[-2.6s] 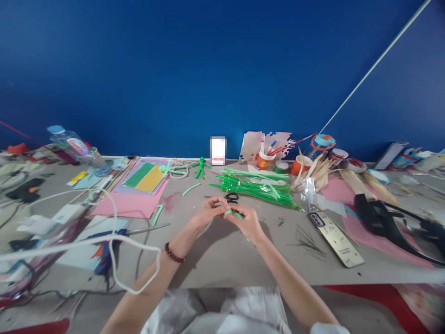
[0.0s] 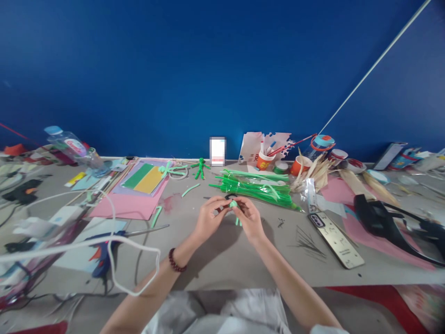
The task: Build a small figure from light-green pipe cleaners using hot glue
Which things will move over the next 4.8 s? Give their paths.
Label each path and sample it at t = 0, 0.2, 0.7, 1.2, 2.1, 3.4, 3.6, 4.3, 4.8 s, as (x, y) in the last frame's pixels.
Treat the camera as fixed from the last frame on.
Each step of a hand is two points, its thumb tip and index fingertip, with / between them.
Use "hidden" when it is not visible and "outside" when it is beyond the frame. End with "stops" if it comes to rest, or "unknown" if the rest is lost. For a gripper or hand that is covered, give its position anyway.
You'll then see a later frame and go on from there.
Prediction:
light-green pipe cleaner figure with a ball head: (234, 205) (234, 204) (233, 207) (230, 204) (230, 204) (229, 208) (229, 208) (229, 213) (229, 213)
left hand: (230, 209)/(233, 203) (230, 208)/(233, 202) (227, 208)/(233, 204) (229, 206)/(229, 203) (229, 207)/(227, 205) (228, 209)/(225, 208) (227, 208)/(226, 209) (228, 213)/(226, 214) (228, 215)/(226, 215)
right hand: (234, 207)/(234, 201) (235, 207)/(234, 200) (236, 208)/(234, 204) (233, 208)/(233, 198) (234, 208)/(234, 209) (231, 210)/(226, 207) (231, 210)/(228, 204) (230, 216)/(227, 211) (228, 218)/(229, 213)

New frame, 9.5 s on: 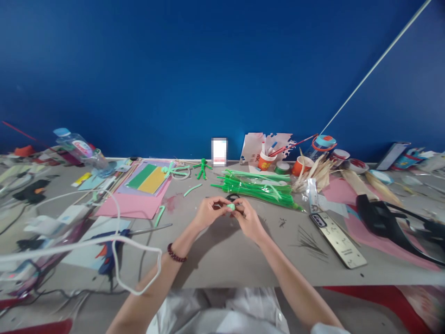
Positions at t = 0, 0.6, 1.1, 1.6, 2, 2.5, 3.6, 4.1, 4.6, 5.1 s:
left hand: (232, 210)/(231, 206) (237, 215)/(237, 206) (235, 210)/(236, 202) (229, 206)/(230, 197) (228, 204)/(229, 201) (231, 206)/(231, 199) (230, 206)/(230, 197) (230, 208)/(234, 202) (229, 206)/(236, 198) (229, 206)/(235, 198)

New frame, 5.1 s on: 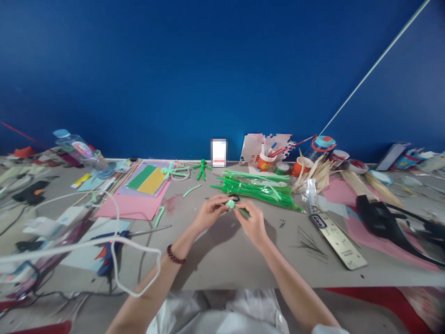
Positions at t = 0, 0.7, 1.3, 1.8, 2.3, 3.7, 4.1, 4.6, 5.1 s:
left hand: (229, 207)/(234, 199) (229, 207)/(228, 200) (229, 208)/(231, 204) (232, 212)/(236, 206) (234, 212)/(236, 204) (231, 209)/(231, 207) (230, 207)/(229, 206) (228, 208)/(229, 210) (229, 208)/(229, 211)
right hand: (236, 209)/(236, 210) (237, 210)/(237, 211) (237, 210)/(235, 211) (236, 208)/(239, 212) (237, 205)/(239, 209) (234, 212)/(229, 205) (235, 208)/(234, 201) stops

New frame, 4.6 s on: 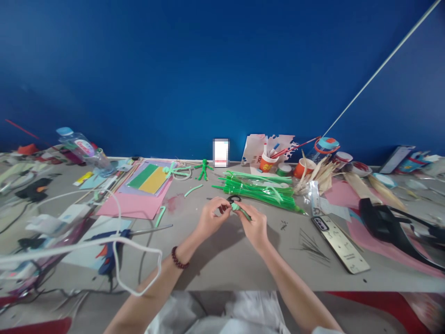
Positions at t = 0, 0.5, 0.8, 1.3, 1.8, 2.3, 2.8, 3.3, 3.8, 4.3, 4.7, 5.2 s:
left hand: (230, 209)/(231, 211) (231, 209)/(231, 212) (232, 209)/(231, 212) (234, 211)/(233, 205) (236, 215)/(240, 207) (238, 215)/(239, 206) (236, 210)/(235, 203) (231, 207)/(232, 204) (231, 206)/(229, 204) (232, 206)/(231, 203) (232, 209)/(233, 206) (236, 211)/(234, 201)
right hand: (238, 211)/(234, 204) (240, 211)/(234, 203) (241, 213)/(234, 204) (242, 214)/(235, 209) (242, 215)/(240, 214) (241, 213)/(239, 209) (237, 212)/(237, 208) (235, 210)/(235, 206) (236, 210)/(234, 207) (236, 208)/(236, 209) stops

